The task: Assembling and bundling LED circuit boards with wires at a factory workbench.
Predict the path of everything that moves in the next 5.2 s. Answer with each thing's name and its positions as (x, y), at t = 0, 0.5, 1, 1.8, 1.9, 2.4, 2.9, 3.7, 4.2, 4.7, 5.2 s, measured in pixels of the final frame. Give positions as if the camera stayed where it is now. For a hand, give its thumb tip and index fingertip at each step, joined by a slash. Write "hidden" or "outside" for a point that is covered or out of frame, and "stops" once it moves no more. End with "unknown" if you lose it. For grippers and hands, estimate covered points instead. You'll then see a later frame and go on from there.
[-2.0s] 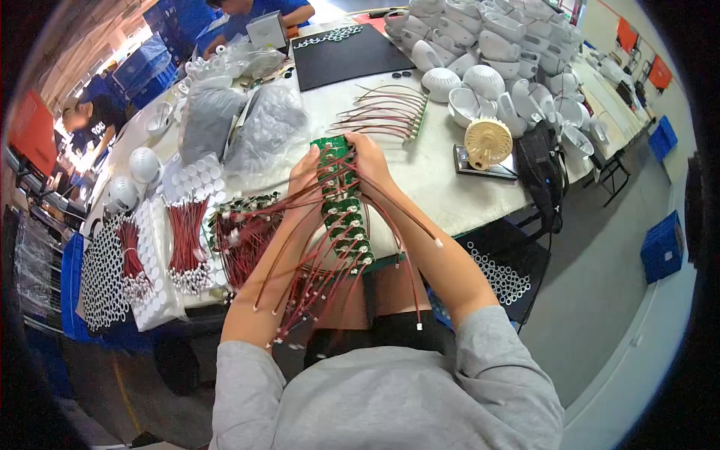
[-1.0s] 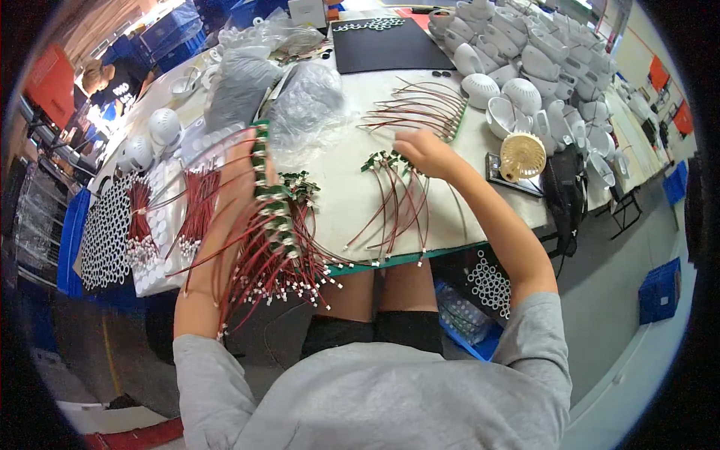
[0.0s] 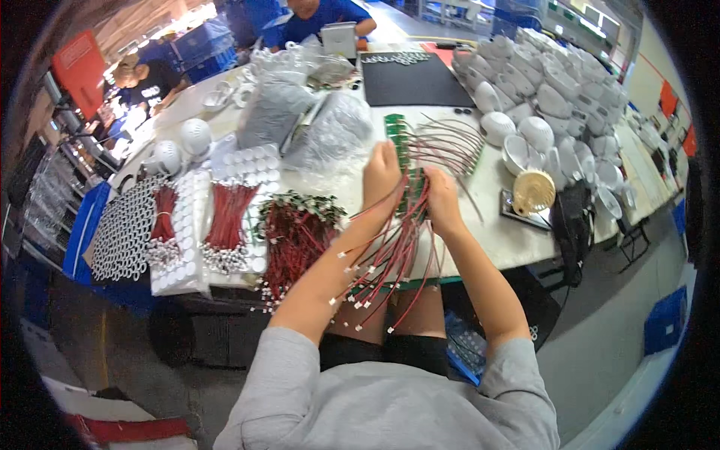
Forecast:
green circuit board panel with red wires: (405, 166) (395, 173) (399, 181) (375, 160) (355, 159) (348, 159) (395, 208) (376, 234) (382, 249) (372, 290) (371, 245)
left hand: (388, 142)/(391, 154) (383, 170)/(391, 172) (401, 196)/(405, 201) (360, 155)/(370, 164) (344, 152)/(355, 156) (337, 158)/(347, 158) (393, 192)/(401, 215) (374, 211)/(402, 224) (388, 207)/(401, 234) (373, 251)/(383, 267) (388, 199)/(392, 218)
right hand: (426, 167)/(415, 177) (410, 170)/(404, 173) (417, 171)/(412, 182) (421, 168)/(415, 169) (441, 162)/(433, 163) (411, 171)/(412, 160) (426, 158)/(418, 158) (411, 180)/(403, 183) (410, 197)/(409, 200) (406, 222)/(401, 228) (400, 201)/(399, 196)

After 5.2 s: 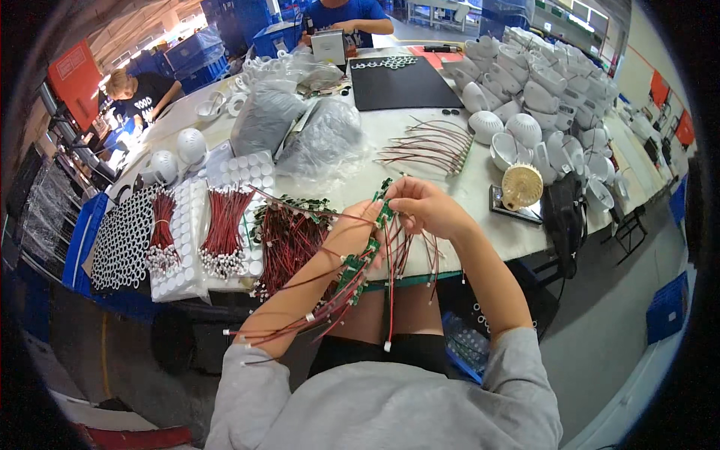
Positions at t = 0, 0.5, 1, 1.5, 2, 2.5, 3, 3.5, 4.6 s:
green circuit board panel with red wires: (367, 245) (363, 242) (361, 245) (360, 242) (359, 242) (330, 262) (295, 244) (327, 227) (381, 211)
left hand: (381, 200)/(387, 219) (383, 182)/(390, 204) (379, 182)/(382, 203) (379, 184)/(381, 197) (380, 185)/(381, 196) (361, 215)/(361, 226) (298, 178)/(306, 191) (331, 161)/(339, 178) (379, 167)/(374, 189)
right hand: (393, 202)/(392, 197) (409, 189)/(408, 187) (401, 184)/(402, 177) (436, 167)/(429, 165) (413, 172)/(408, 159) (365, 191)/(353, 184) (355, 216)/(346, 210) (406, 165)/(404, 164) (408, 183)/(403, 180)

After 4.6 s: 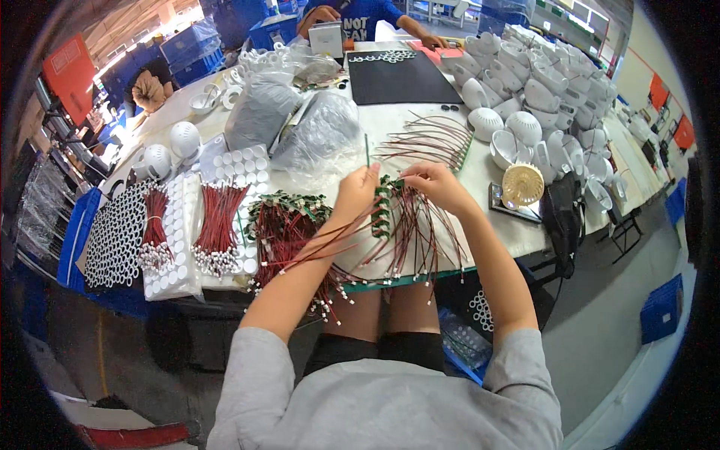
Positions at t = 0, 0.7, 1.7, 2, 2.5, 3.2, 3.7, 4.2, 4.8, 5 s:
green circuit board panel with red wires: (380, 208) (401, 191) (410, 197) (411, 193) (400, 191) (403, 203) (411, 187) (420, 190) (420, 192) (417, 199)
left hand: (379, 164)/(373, 186) (397, 170)/(401, 187) (410, 188)/(413, 199) (411, 184)/(403, 195) (397, 175)/(389, 193) (409, 182)/(417, 199) (409, 188)/(398, 197) (417, 197)/(400, 205) (401, 193)/(397, 216) (398, 204)/(387, 224)
right hand: (408, 180)/(403, 177) (413, 158)/(407, 164) (430, 175)/(424, 171) (420, 186)/(418, 188) (415, 189)/(413, 189) (412, 194)/(401, 194) (414, 202)/(408, 197) (420, 203)/(413, 204) (415, 210)/(407, 208) (410, 215)/(402, 214)

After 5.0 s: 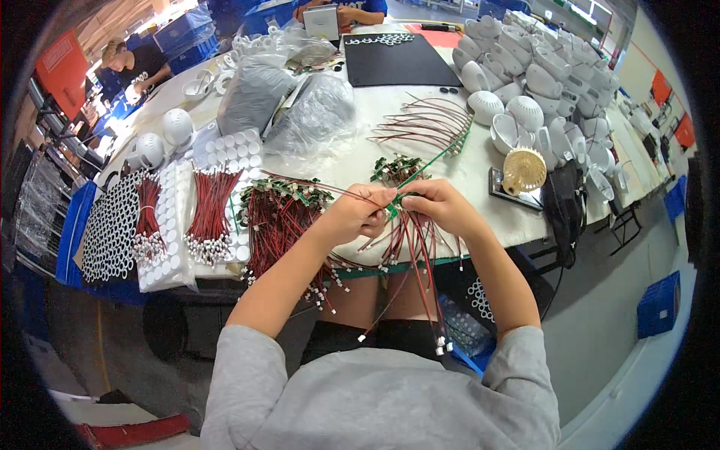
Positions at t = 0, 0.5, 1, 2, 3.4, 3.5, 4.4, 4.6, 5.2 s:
green circuit board panel with red wires: (412, 182) (429, 158) (440, 171) (530, 249) hidden hidden hidden hidden hidden
small bunch of red-wired circuit boards: (405, 216) (405, 216) (405, 216) (405, 216) (405, 216) (405, 216) (403, 201) (397, 204) (412, 201)
left hand: (392, 188)/(381, 209) (401, 171)/(382, 175) (425, 202)/(405, 207) (390, 239)/(389, 226) (404, 175)/(394, 166) (416, 194)/(407, 185) (316, 158)/(315, 142) (233, 233)/(228, 217) (267, 272)/(253, 261)
right hand: (405, 199)/(397, 199) (426, 174)/(421, 170) (432, 205)/(433, 197) (496, 253)/(488, 252) (483, 249)/(484, 241) (457, 228)/(466, 213) (386, 205)/(427, 187) (380, 201)/(429, 178) (424, 215)/(448, 186)

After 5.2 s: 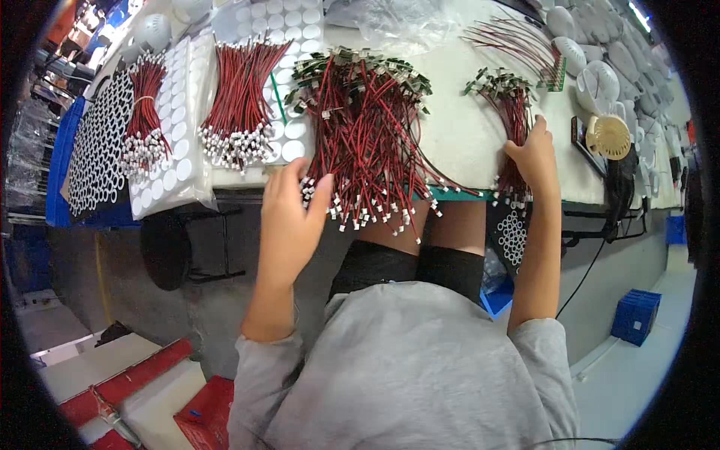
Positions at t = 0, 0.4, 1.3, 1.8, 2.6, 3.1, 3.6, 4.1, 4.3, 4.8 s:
large bundle of red-wired circuit boards: (360, 135) (360, 135) (368, 128) (380, 104) (403, 43) (433, 16) (484, 58) (493, 43) (482, 47) (464, 65)
small bunch of red-wired circuit boards: (513, 121) (515, 120) (414, 110) hidden hidden hidden hidden hidden hidden hidden
left hand: (328, 181)/(303, 164) (344, 188)/(341, 172) (355, 177)/(398, 145) (392, 151)/(425, 125) (414, 60)/(410, 20) (452, 6)/outside (494, 30)/(475, 7) outside outside (468, 77)/(431, 25)
right hand: (510, 140)/(538, 118) (510, 145)/(528, 137) (403, 148)/(422, 108) (404, 138)/(390, 97) (514, 49)/(491, 48) (406, 54)/(407, 39) (457, 57)/(503, 38) (465, 25)/(529, 18) (466, 34)/(503, 37) (434, 108)/(455, 42)

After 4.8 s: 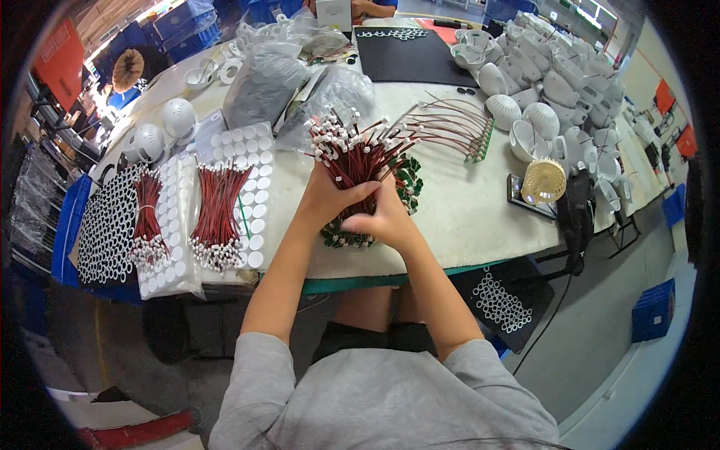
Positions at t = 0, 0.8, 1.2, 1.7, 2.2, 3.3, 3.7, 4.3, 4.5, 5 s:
large bundle of red-wired circuit boards: (363, 180) (377, 189) (374, 199) (377, 203) (376, 198) (334, 183) (335, 186) (338, 193) (337, 191) (329, 194)
narrow green circuit board strip with red wires: (480, 139) (480, 139) (480, 139) (480, 139) (480, 139) (480, 139) (485, 142) (438, 198) (443, 189) (428, 199)
left hand: (376, 185)/(348, 143) (371, 139)/(321, 47) (442, 105)/(429, 53) (410, 150)/(411, 117) (350, 89)/(354, 36) (342, 163)/(336, 163) (346, 175)/(339, 175) (345, 181)/(342, 182) (345, 178)/(342, 179) (334, 176)/(326, 173)
right hand: (343, 221)/(367, 154) (351, 172)/(363, 141) (349, 173)/(364, 144) (346, 183)/(354, 155) (349, 169)/(358, 153) (402, 136)/(423, 99) (490, 133)/(487, 138) (448, 240)/(434, 233) (434, 275)/(422, 268) (465, 203)/(463, 203)

